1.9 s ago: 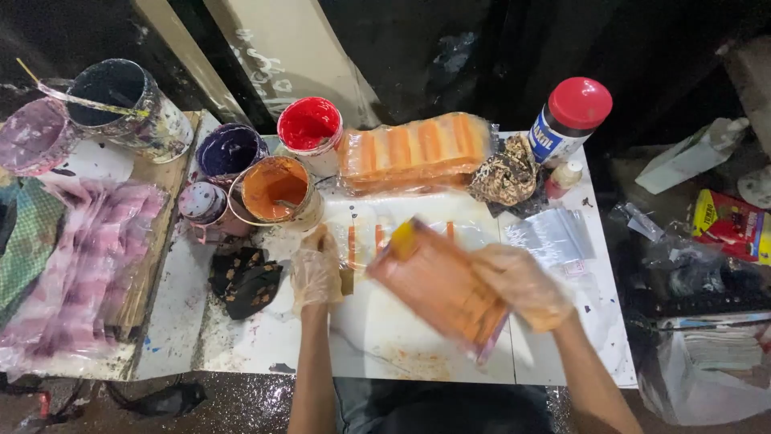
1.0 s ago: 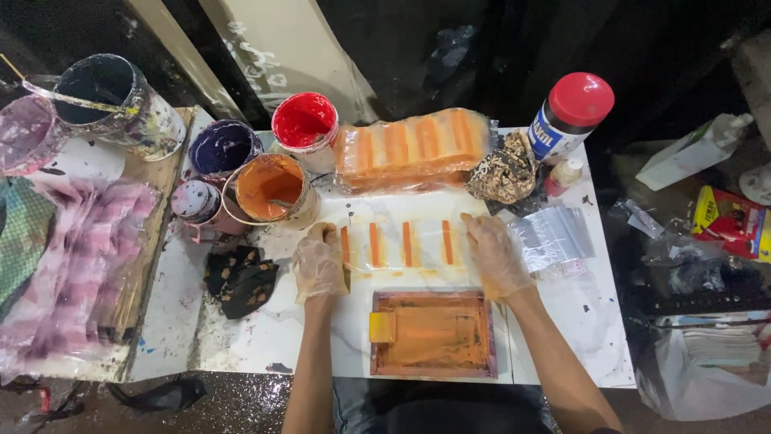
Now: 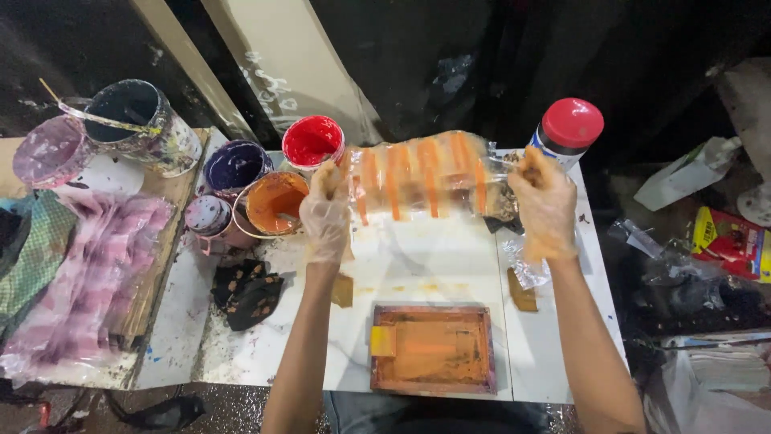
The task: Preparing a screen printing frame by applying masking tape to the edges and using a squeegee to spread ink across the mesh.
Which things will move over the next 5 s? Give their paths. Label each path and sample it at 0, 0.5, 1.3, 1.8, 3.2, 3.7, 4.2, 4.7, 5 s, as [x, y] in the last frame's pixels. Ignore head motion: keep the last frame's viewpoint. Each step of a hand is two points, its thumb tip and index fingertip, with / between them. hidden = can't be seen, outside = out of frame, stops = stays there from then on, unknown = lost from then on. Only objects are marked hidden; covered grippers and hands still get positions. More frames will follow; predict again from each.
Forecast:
orange-striped plastic sheet: [419, 181] [423, 155] [421, 157] [414, 162] stops
stack of clear plastic sheets: [525, 260] [525, 260] [525, 260] [525, 260] [525, 260] [554, 253] [562, 254] [549, 258] [549, 257]
left hand: [342, 179]/[330, 163] [343, 140]/[347, 121] [369, 124]/[371, 117] [468, 220]/[484, 217] [521, 230]/[532, 223] [520, 227]/[524, 218] [537, 248]/[536, 241] [510, 246]/[512, 248] [518, 238]/[517, 241]
right hand: [507, 178]/[525, 151] [497, 137]/[505, 110] [474, 122]/[475, 107] [449, 165]/[447, 163] [522, 277]/[526, 277] [532, 268]/[534, 263] [532, 267]/[539, 264] [536, 261]/[553, 254] [550, 259]/[568, 252]

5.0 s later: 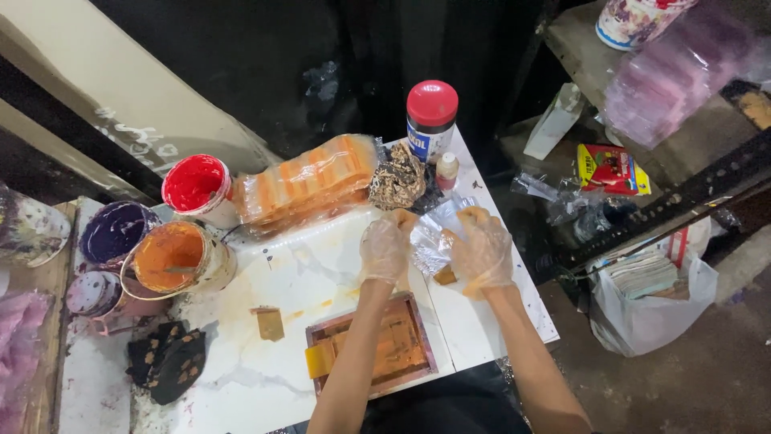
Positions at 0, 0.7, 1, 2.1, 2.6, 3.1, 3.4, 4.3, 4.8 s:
clear plastic sheet: [436, 236] [443, 231] [447, 239] [438, 230] [537, 167] [482, 164] [426, 176] [276, 195] [227, 188]
stack of clear plastic sheets: [443, 231] [445, 235] [447, 247] [441, 241] [447, 237] [454, 245] [454, 245] [415, 253] [414, 244]
left hand: [413, 223]/[414, 226] [416, 216]/[406, 213] [449, 225]/[445, 220] [428, 221]/[428, 219] [406, 234]/[406, 236] [474, 250]/[434, 169] [447, 202]/[446, 196] [278, 200]/[281, 206] [220, 219]/[216, 219]
right hand: [445, 233]/[459, 222] [462, 220]/[466, 213] [452, 221]/[456, 213] [454, 223]/[457, 221] [571, 170]/[559, 187] [480, 147]/[491, 169] [416, 190]/[419, 196] [408, 233]/[404, 228] [424, 216]/[424, 213]

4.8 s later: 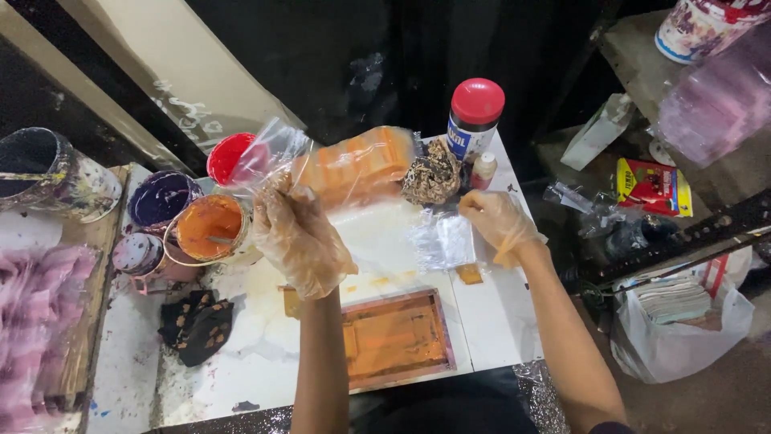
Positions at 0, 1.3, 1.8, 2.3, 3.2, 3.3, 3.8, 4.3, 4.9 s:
clear plastic sheet: [283, 163] [317, 180] [331, 185] [349, 193] [351, 254] [354, 256] [345, 259] [346, 260] [334, 256]
stack of clear plastic sheets: [446, 240] [486, 234] [485, 237] [494, 237] [494, 237] [494, 237] [494, 237] [494, 237] [464, 236]
left hand: [273, 192]/[270, 191] [314, 200]/[318, 191] [326, 200]/[326, 190] [341, 206]/[339, 202] [294, 268]/[291, 255] [307, 257]/[289, 248] [268, 271]/[270, 262] [288, 265]/[264, 254] [442, 209]/[437, 202]
right hand: [460, 213]/[459, 209] [399, 241]/[402, 234] [440, 238]/[439, 236] [373, 244]/[356, 204] [392, 246]/[390, 242] [391, 248]/[389, 244] [390, 250]/[387, 246] [389, 240]/[390, 230] [491, 203]/[489, 192]

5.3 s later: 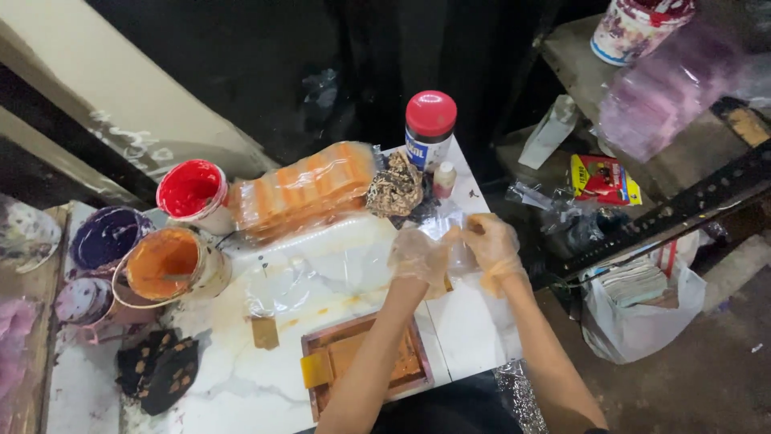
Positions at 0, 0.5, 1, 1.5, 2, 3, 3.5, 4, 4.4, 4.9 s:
clear plastic sheet: [307, 280] [307, 280] [307, 280] [307, 280] [307, 280] [326, 266] [329, 278] stops
stack of clear plastic sheets: [454, 245] [448, 241] [445, 226] [456, 243] [447, 238] stops
left hand: [429, 219]/[400, 221] [419, 235]/[420, 240] [406, 205]/[413, 205] [455, 234]/[442, 228] [419, 222]/[414, 225] [261, 256]/[263, 252] [260, 288]/[261, 287] [252, 301]/[233, 285] stops
right hand: [464, 227]/[468, 216] [465, 227]/[466, 219] [472, 225]/[472, 219] [458, 227]/[465, 221] [464, 219]/[475, 210] [362, 239]/[362, 230] [377, 258]/[374, 242] [376, 257]/[373, 256] [388, 247]/[387, 238] [392, 244]/[389, 235]

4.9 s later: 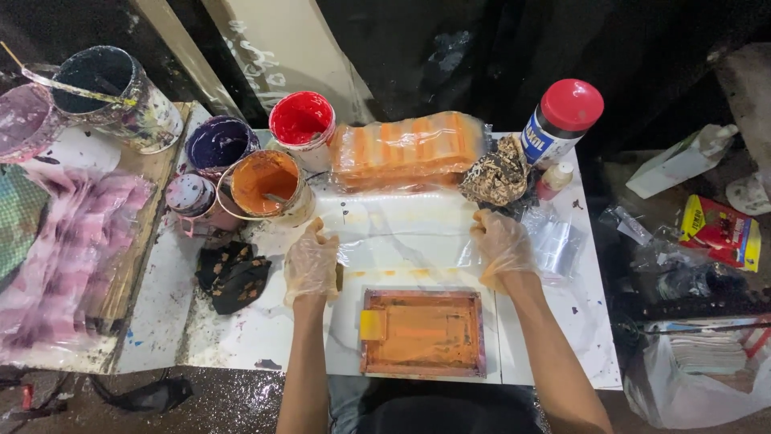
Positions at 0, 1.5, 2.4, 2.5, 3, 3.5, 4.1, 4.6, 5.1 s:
wooden screen printing frame: [423, 332] [423, 332] [423, 332] [423, 332] [423, 332] [423, 332] [423, 332] [416, 315] [403, 236]
yellow squeegee: [373, 324] [373, 324] [373, 324] [373, 324] [373, 324] [373, 324] [373, 324] [372, 290] [397, 186]
left hand: [336, 237]/[320, 224] [328, 229]/[322, 219] [340, 240]/[328, 225] [337, 239]/[327, 225] [337, 242]/[326, 227] [338, 244]/[322, 224] [329, 229]/[335, 231] [301, 228]/[316, 232] [368, 221]/[355, 214]
right hand: [477, 229]/[476, 219] [468, 231]/[464, 224] [472, 233]/[470, 219] [471, 234]/[470, 221] [474, 233]/[475, 221] [480, 225]/[486, 219] [414, 284]/[410, 287] [414, 280]/[423, 282] [428, 216]/[432, 223]

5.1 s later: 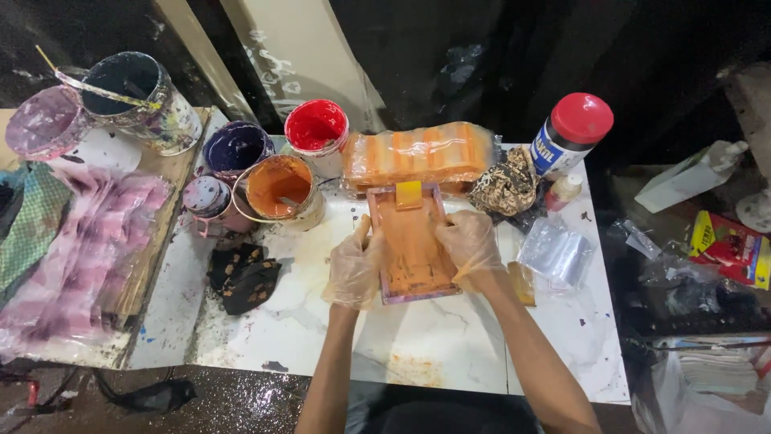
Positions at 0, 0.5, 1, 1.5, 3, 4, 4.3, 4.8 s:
wooden screen printing frame: [413, 244] [410, 262] [405, 249] [404, 197] [355, 253] stops
yellow squeegee: [410, 194] [409, 215] [409, 207] [425, 150] [366, 218] [364, 209] [361, 229] [349, 232]
left hand: [380, 228]/[367, 221] [383, 249]/[377, 247] [380, 234]/[370, 248] [381, 190]/[360, 191] [327, 242]/[315, 249] [329, 249]/[321, 260] [326, 244]/[320, 257] [330, 242]/[322, 256]
right hand: [438, 225]/[443, 231] [424, 202]/[425, 189] [419, 207]/[418, 203] [433, 155]/[439, 147] [368, 222]/[372, 214] [359, 215]/[365, 214] [366, 238]/[367, 240] [361, 238]/[361, 235]

